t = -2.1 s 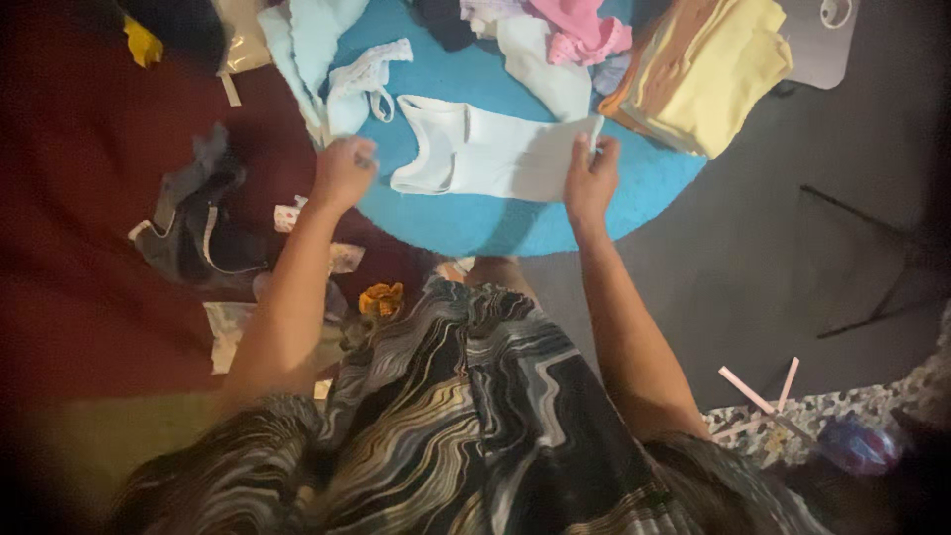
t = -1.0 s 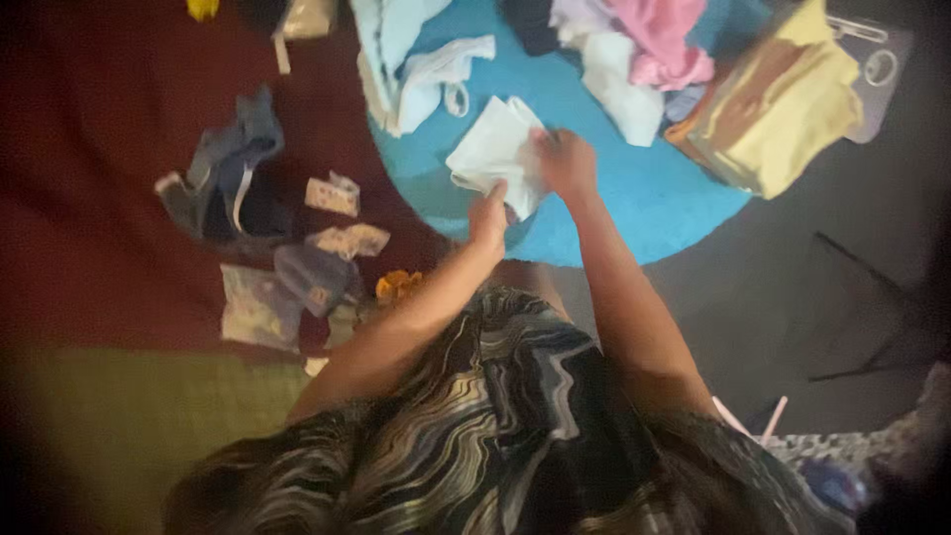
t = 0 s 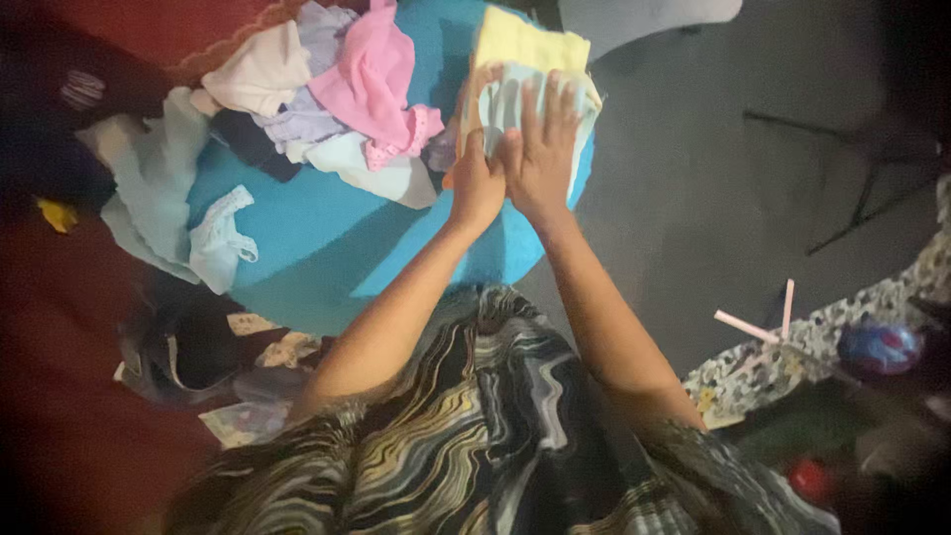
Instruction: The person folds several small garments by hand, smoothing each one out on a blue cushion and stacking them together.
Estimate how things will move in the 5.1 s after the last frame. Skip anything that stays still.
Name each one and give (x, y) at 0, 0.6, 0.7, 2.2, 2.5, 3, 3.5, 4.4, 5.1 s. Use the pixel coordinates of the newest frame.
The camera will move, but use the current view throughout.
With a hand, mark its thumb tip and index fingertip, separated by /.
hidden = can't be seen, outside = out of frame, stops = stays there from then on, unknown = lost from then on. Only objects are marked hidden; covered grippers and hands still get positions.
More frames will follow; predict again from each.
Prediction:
pale blue tank top: (535, 119) (541, 148) (476, 166) stops
pale blue tank top: (379, 168) (387, 192) (386, 188) (194, 310) (195, 307) (235, 290) (95, 367) (191, 220) (328, 200)
left hand: (501, 144)/(488, 128) (359, 179)/(345, 172) (358, 179)/(341, 176) (43, 310)/(24, 281) (110, 277)/(99, 258) (249, 321)/(229, 308) outside (262, 270)/(256, 252) (307, 263)/(306, 248)
right hand: (516, 127)/(542, 81) (511, 136)/(534, 93) (494, 148)/(518, 106) (362, 205)/(346, 195) (308, 252)/(287, 224) (306, 230)/(304, 216) (252, 288)/(271, 273) (348, 130)/(333, 124) (387, 266)/(374, 252)

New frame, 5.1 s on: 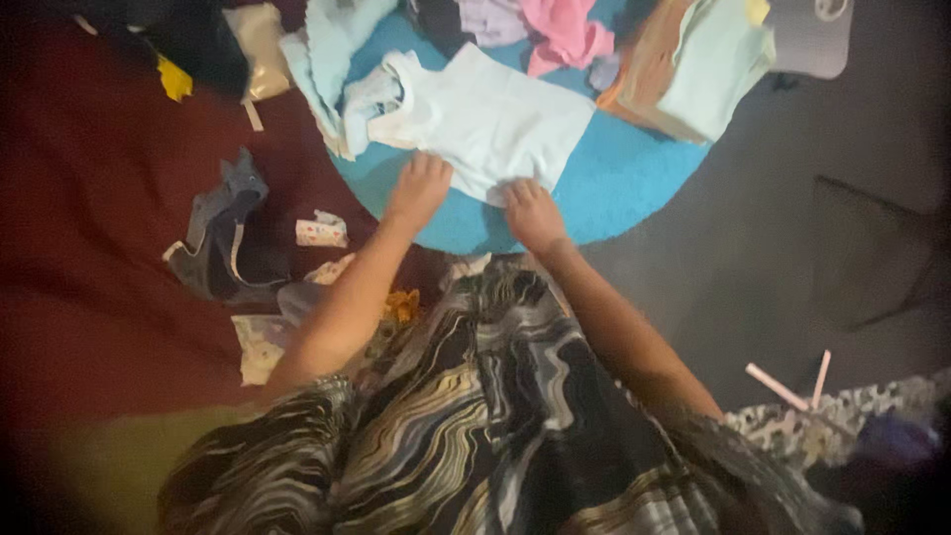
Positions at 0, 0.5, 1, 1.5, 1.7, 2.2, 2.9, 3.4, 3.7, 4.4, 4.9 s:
pale blue tank top: (490, 122) (500, 135) (500, 123) (490, 138) (490, 146) (474, 171) (460, 155) (468, 155) (452, 147) (436, 146) (407, 154)
left hand: (436, 183)/(440, 168) (423, 193)/(428, 186) (445, 136)/(439, 113) (424, 162)/(414, 139) (426, 171)/(413, 147) (459, 111)/(472, 102) (486, 172)/(500, 132) (473, 160)/(469, 126) (516, 219)/(522, 207) (418, 178)/(423, 182) (419, 190)/(425, 200)
right hand: (510, 205)/(503, 189) (539, 232)/(528, 220) (547, 190)/(550, 180) (544, 197)/(544, 198) (546, 193)/(570, 182) (541, 146)/(545, 133) (502, 174)/(512, 134) (549, 159)/(569, 141) (553, 155)/(567, 150) (449, 111)/(457, 95) (417, 117)/(431, 103)

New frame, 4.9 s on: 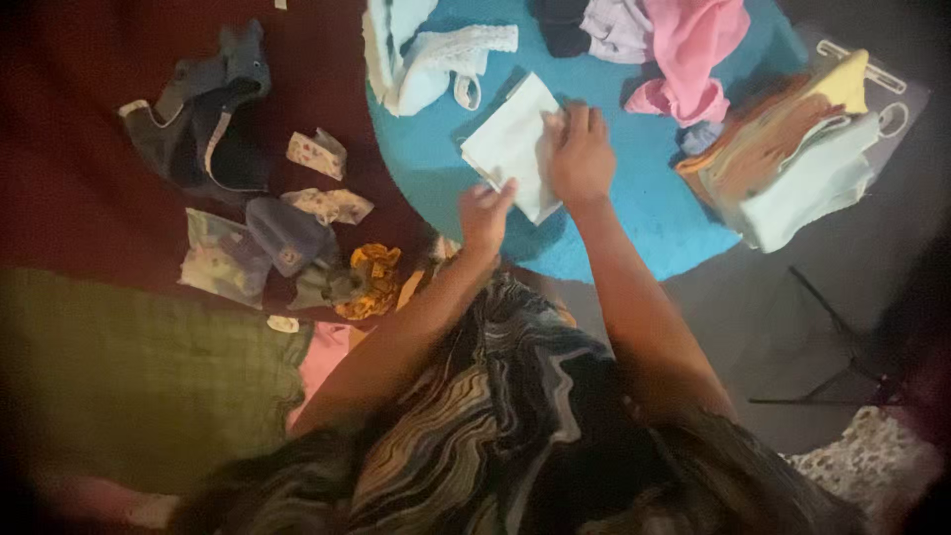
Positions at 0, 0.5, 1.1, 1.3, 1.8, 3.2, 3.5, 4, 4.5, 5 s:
pale blue tank top: (517, 146) (817, 190) outside outside outside outside stops
pink tank top: (689, 53) (689, 53) (689, 53) (689, 53) (689, 53) (684, 93) (597, 159) (615, 142) (624, 149) (668, 175)
left hand: (512, 187)/(510, 195) (693, 148)/(683, 139) (850, 146)/(829, 118) (916, 148)/(912, 97) (890, 125)/(909, 76) (663, 150)/(690, 142) (563, 184)/(585, 164) (642, 151)/(643, 151) (657, 109)/(649, 112) (776, 286)/(806, 270)
right hand: (551, 115)/(570, 104) (798, 171)/(772, 168) (878, 181)/(896, 186) (889, 174)/(928, 186) (903, 185)/(941, 188) (782, 119)/(808, 85) (674, 142)/(673, 132) (662, 168)/(662, 155) (740, 158)/(746, 153) (672, 136)/(689, 84)

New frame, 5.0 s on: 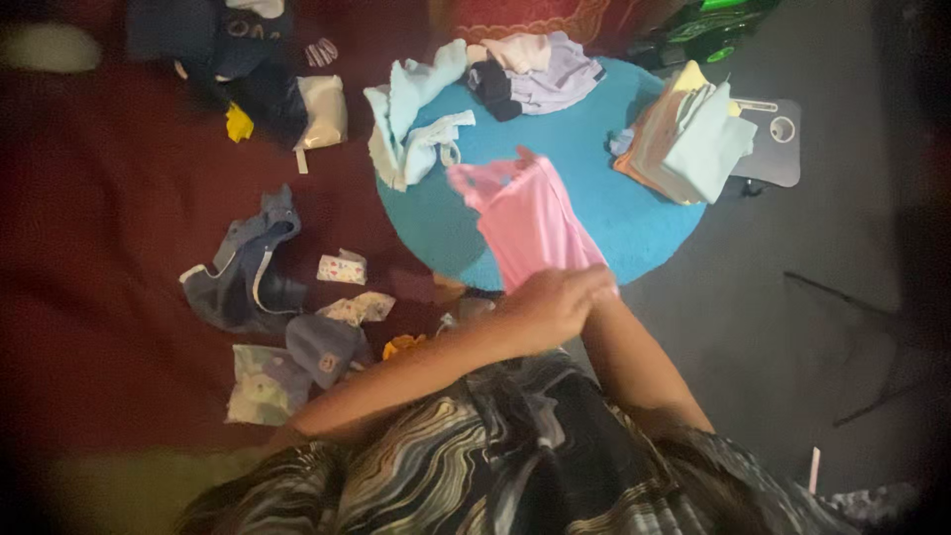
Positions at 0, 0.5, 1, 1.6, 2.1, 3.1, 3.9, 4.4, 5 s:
pink tank top: (532, 226) (541, 253) (511, 176) (475, 179) (521, 50) (430, 56) (547, 176) (534, 181) (535, 232)
left hand: (589, 289)/(609, 269) (526, 182)/(527, 183) (394, 162)/(389, 160) (482, 137)/(477, 114) outside (323, 27)/(317, 22) (473, 232)/(479, 227) (483, 199)/(484, 182) (462, 239)/(456, 223)
right hand: (484, 194)/(488, 155) (487, 230)/(480, 196) (608, 141)/(608, 125) (551, 125)/(549, 128) (731, 10)/(726, 1) outside/(622, 18) (528, 259)/(531, 235) (584, 232)/(580, 218) (651, 223)/(654, 227)

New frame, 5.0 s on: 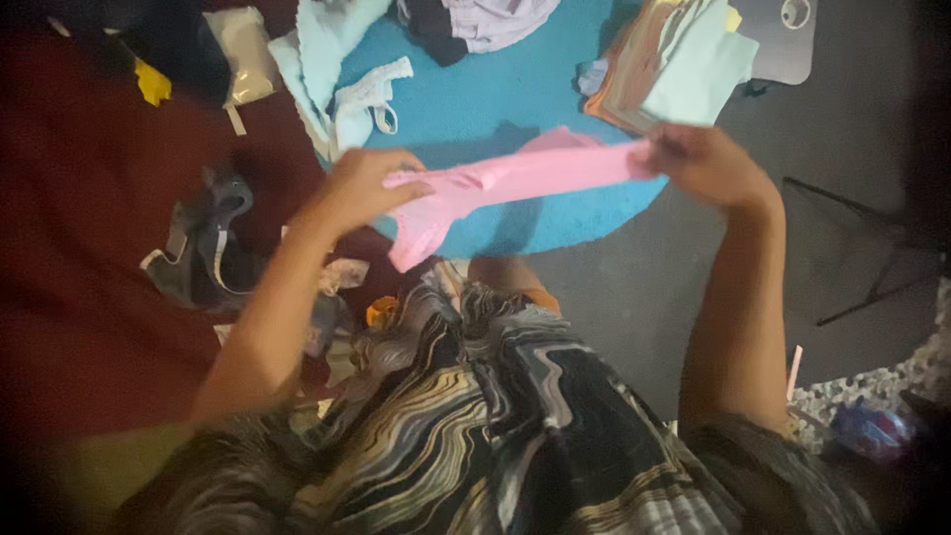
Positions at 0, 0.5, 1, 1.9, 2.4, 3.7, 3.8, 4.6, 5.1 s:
pink tank top: (505, 178) (483, 120) (501, 126) (497, 172) (505, 140) (476, 114) (478, 117) (477, 121) (471, 144)
left hand: (424, 192)/(416, 173) (417, 169)/(420, 148) (460, 194)/(463, 183) (459, 165)/(452, 141) (371, 183)/(376, 175) (438, 145)/(433, 139) (438, 150)/(434, 144) (451, 143)/(448, 127) (444, 95)/(452, 85)
right hand: (638, 156)/(640, 160) (556, 124)/(570, 130) (579, 162)/(591, 157) (524, 159)/(521, 131) (548, 226)/(527, 196) (557, 149)/(552, 153) (562, 143)/(556, 147) (554, 136)/(562, 111) (521, 100)/(526, 82)

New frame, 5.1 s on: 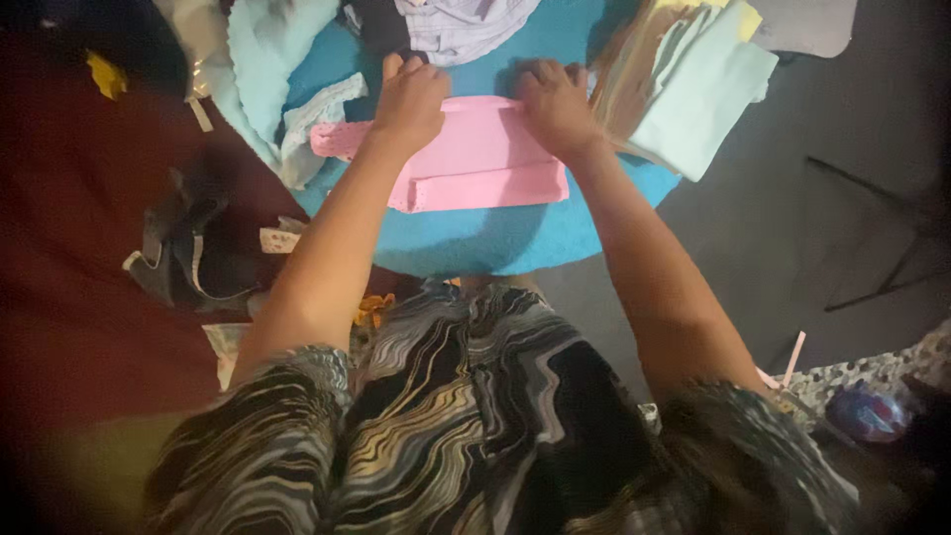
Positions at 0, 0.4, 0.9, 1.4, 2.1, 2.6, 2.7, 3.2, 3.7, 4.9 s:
pink tank top: (464, 153) (464, 157) (471, 157) (467, 162) (466, 163) (468, 167) (465, 164) (511, 172) (462, 159) (535, 164)
left hand: (433, 99)/(441, 88) (432, 136)/(430, 137) (473, 167)/(469, 126) (449, 197)/(440, 183) (440, 184)/(427, 164) (451, 175)/(455, 154) (472, 190)/(478, 155) (512, 204)/(512, 161) (409, 150)/(441, 132) (524, 188)/(525, 178)
right hand: (518, 104)/(523, 84) (555, 146)/(548, 130) (503, 151)/(511, 111) (540, 184)/(546, 167) (566, 176)/(580, 175) (555, 155)/(560, 149) (557, 142)/(562, 153) (601, 157)/(605, 158) (484, 150)/(493, 124) (579, 177)/(565, 157)

